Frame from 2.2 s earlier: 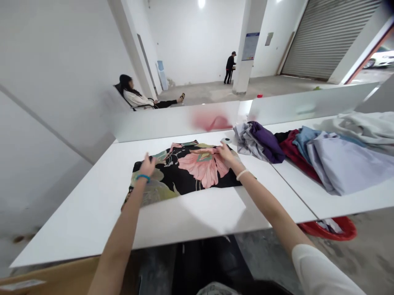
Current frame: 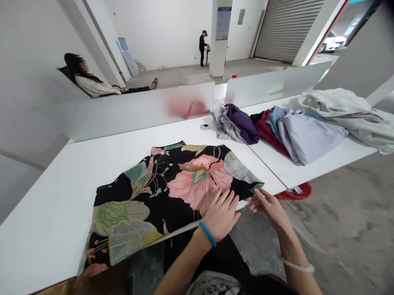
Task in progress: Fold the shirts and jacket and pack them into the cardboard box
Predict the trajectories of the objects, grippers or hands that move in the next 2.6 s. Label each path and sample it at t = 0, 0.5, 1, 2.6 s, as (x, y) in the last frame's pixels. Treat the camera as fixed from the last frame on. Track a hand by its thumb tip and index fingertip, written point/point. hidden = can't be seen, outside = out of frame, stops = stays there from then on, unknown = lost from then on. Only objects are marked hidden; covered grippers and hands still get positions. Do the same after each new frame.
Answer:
black floral shirt: (169, 197) (172, 193) (135, 203) (136, 205)
left hand: (241, 213)/(239, 196) (179, 201)/(180, 186) (61, 260)/(81, 232) (132, 223)/(129, 204)
right hand: (253, 190)/(251, 195) (250, 174)/(249, 171) (107, 193)/(107, 177) (163, 237)/(158, 219)

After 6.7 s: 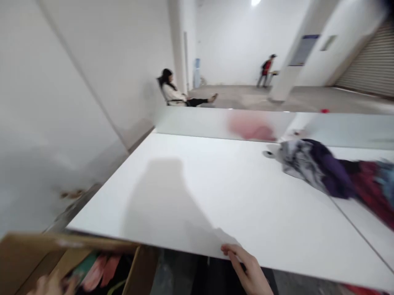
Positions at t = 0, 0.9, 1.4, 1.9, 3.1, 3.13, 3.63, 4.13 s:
blue checked shirt: hidden outside outside hidden (242, 209) (242, 211) (246, 220) (254, 186)
right hand: (230, 253)/(222, 250) outside outside unknown

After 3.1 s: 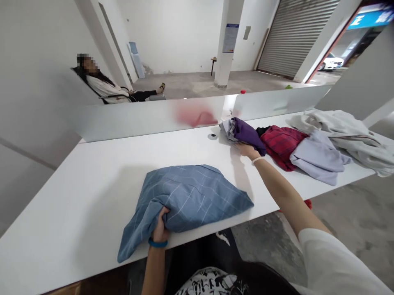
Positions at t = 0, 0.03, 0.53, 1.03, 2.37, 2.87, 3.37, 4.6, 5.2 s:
blue checked shirt: (185, 199) (185, 201) (180, 211) (178, 178) (195, 176) (190, 177) (185, 184) hidden (178, 187)

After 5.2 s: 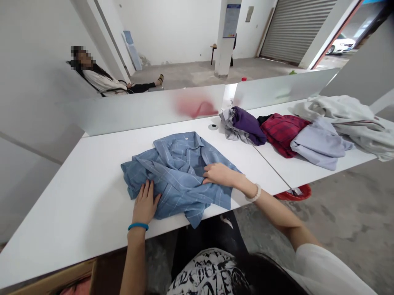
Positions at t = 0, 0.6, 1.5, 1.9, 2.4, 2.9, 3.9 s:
blue checked shirt: (180, 176) (183, 173) (187, 172) (184, 171) (182, 175) (181, 182) (186, 186)
left hand: (159, 192)/(152, 181) (147, 193)/(147, 185) (182, 191)/(186, 188) (154, 179)/(159, 176) (96, 194)/(101, 191) unknown
right hand: (203, 184)/(206, 177) (269, 127)/(264, 126) (332, 145)/(339, 135) (227, 169)/(225, 160) (210, 168)/(210, 159) (206, 160)/(205, 152) (178, 161)/(182, 152)

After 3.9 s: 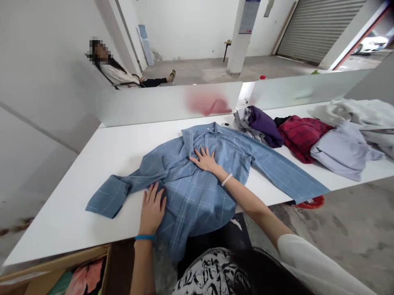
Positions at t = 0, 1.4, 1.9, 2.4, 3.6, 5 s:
left hand: (165, 197)/(164, 189) (163, 236)/(152, 226) (171, 248)/(172, 241) unknown
right hand: (190, 157)/(194, 149) (202, 158)/(202, 147) (177, 132)/(181, 135) (189, 127)/(188, 124) (234, 143)/(232, 138) (220, 138)/(213, 136)

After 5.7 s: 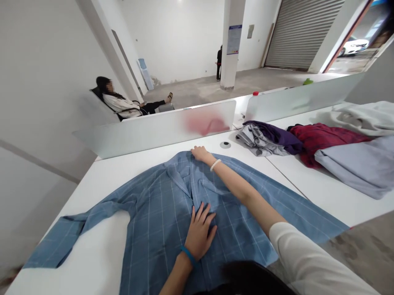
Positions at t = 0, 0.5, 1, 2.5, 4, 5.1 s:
blue checked shirt: (188, 217) (181, 232) (188, 230) (203, 252) (194, 232) (194, 232)
left hand: (214, 226)/(216, 214) (221, 231)/(221, 217) (227, 239)/(226, 223) (215, 223)/(216, 217) (218, 262)/(213, 235) (208, 230)/(205, 213)
right hand: (193, 154)/(191, 153) (179, 167)/(174, 161) (188, 162)/(188, 158) (191, 169)/(191, 168) (190, 173)/(189, 166) (343, 198)/(328, 182)

